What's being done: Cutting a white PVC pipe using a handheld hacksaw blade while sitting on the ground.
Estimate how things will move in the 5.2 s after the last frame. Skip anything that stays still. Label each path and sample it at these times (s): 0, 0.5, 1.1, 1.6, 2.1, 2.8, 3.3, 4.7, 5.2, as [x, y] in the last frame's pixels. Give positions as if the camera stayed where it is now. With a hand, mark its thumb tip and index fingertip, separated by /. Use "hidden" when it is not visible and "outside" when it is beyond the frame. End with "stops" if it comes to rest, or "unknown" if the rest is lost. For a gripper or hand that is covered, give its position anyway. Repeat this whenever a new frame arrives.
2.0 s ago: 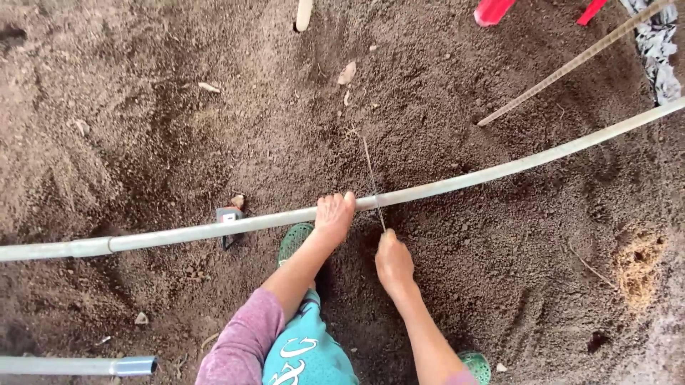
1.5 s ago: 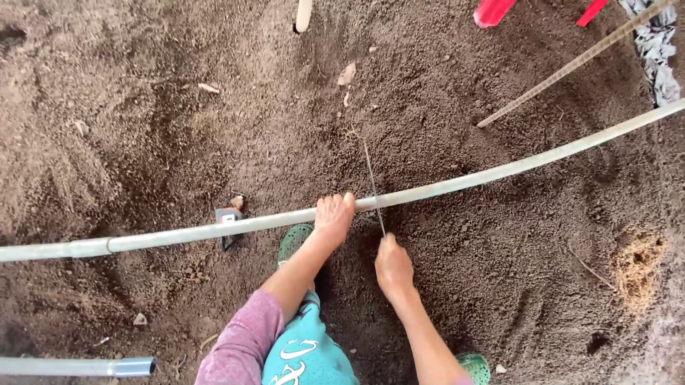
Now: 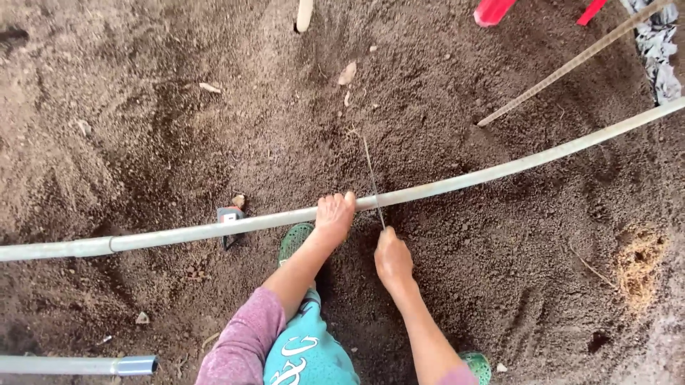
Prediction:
thin hacksaw blade: [375, 189] [375, 188] [371, 176] [370, 176] [369, 176] [379, 210] [379, 210] [378, 204] [381, 209]
right hand: [384, 238]/[385, 235] [385, 236]/[387, 234] [380, 224]/[381, 224] [380, 225]/[381, 225] [380, 227]/[381, 223] [389, 259]/[389, 254] stops

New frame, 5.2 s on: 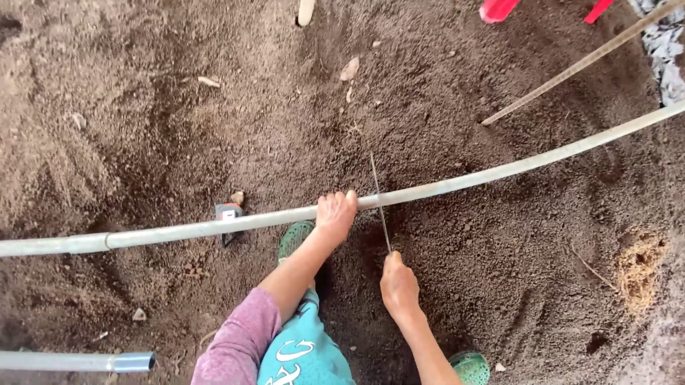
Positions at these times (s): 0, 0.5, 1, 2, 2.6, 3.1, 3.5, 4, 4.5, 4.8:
thin hacksaw blade: [382, 209] [383, 211] [383, 212] [377, 195] [378, 219] [376, 237] [378, 233] [383, 223] [373, 216] [373, 231]
long white PVC pipe: [345, 206] [345, 207] [345, 207] [340, 210] [334, 212] [323, 220] [329, 222] [337, 225] stops
left hand: [345, 205]/[347, 204] [347, 203]/[347, 204] [347, 204]/[347, 203] [347, 214]/[342, 213] [344, 216]/[342, 215] [338, 227]/[335, 225] [340, 224]/[336, 221] [345, 227]/[340, 224] stops
right hand: [389, 258]/[391, 253] [391, 264]/[393, 257] [393, 263]/[393, 258] [391, 250]/[391, 260] [389, 273]/[390, 279] [391, 289]/[394, 297] [395, 285]/[395, 295] [396, 272]/[396, 279] [385, 262]/[388, 263] [387, 277]/[385, 284]

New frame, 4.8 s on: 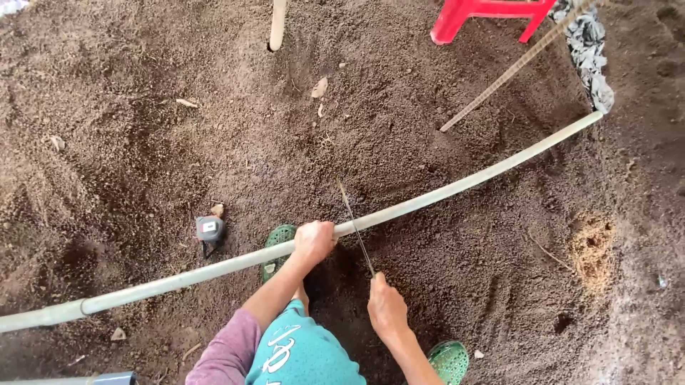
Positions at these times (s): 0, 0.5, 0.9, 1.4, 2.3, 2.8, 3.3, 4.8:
thin hacksaw blade: [359, 234] [355, 221] [352, 212] [348, 207] [352, 222] [349, 229] [342, 209] [347, 223]
right hand: [375, 275]/[374, 283] [372, 269]/[373, 272] [368, 266]/[369, 255] [365, 260]/[367, 261] [367, 273]/[370, 277] [364, 276]/[365, 278] [359, 258]/[362, 255] [364, 265]/[368, 273]

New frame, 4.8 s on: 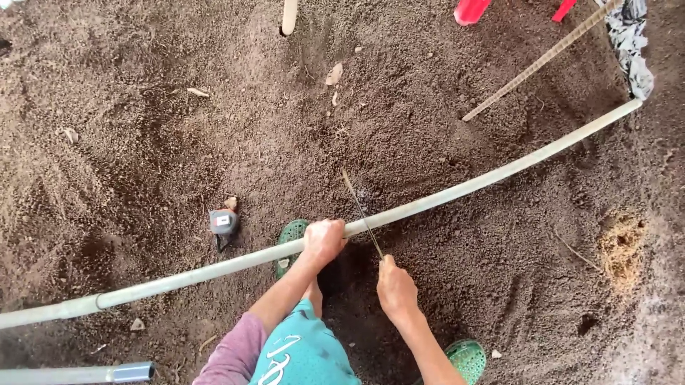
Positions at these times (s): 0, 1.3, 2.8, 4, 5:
thin hacksaw blade: [365, 220] [364, 225] [360, 206] [366, 222] [359, 203]
right hand: [381, 264]/[384, 273] [380, 276]/[381, 268] [378, 254]/[377, 254] [380, 269]/[382, 276] [378, 253]/[378, 250]

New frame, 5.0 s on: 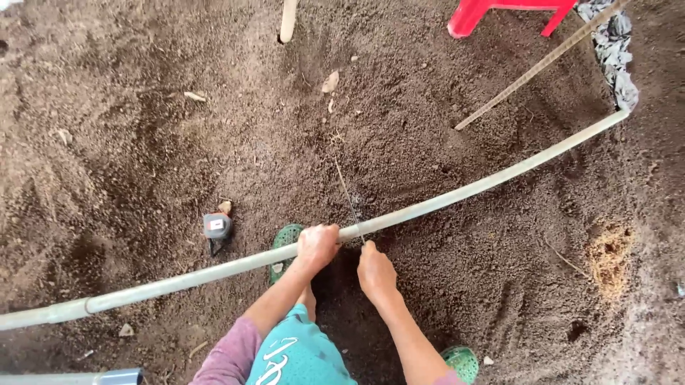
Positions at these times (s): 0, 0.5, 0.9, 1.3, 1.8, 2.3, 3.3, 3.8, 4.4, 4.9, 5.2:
thin hacksaw blade: [352, 207] [350, 209] [352, 209] [354, 210] [352, 207] [355, 212] [370, 242] [373, 247] stops
right hand: [370, 256]/[370, 253] [369, 257]/[368, 253] [368, 253]/[369, 249] [370, 258]/[371, 264] [369, 258]/[370, 262] [372, 260]/[372, 259] [386, 291]/[388, 300] [389, 294]/[389, 305] stops

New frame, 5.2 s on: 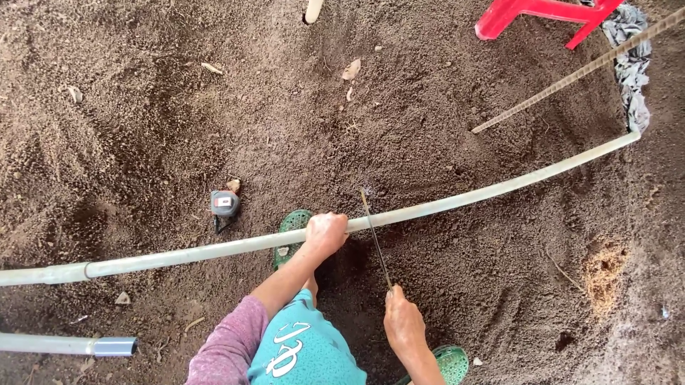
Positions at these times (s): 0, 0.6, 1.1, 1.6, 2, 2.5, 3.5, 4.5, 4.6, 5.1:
thin hacksaw blade: [378, 245] [379, 246] [371, 222] [370, 218] [368, 216] [374, 207] [377, 228] [365, 229] [360, 212] [357, 213]
long white PVC pipe: [335, 229] [337, 230] [336, 227] [335, 227] [333, 225] [343, 220] [340, 216] [331, 219] [330, 221] [327, 224]
left hand: [338, 233]/[336, 231] [339, 232]/[337, 231] [339, 230]/[337, 229] [342, 234]/[338, 229] [343, 236]/[335, 218] [333, 160]/[328, 157] [337, 213]/[335, 217] [329, 218]/[327, 222] [328, 223]/[326, 222] [326, 229]/[325, 226]
right hand: [390, 295]/[390, 303] [391, 295]/[391, 304] [381, 271]/[381, 281] [380, 270]/[381, 267] [380, 262]/[380, 262] [387, 246]/[387, 247] [387, 273]/[388, 279] [376, 280]/[376, 277] [371, 266]/[370, 265] [368, 263]/[368, 266]

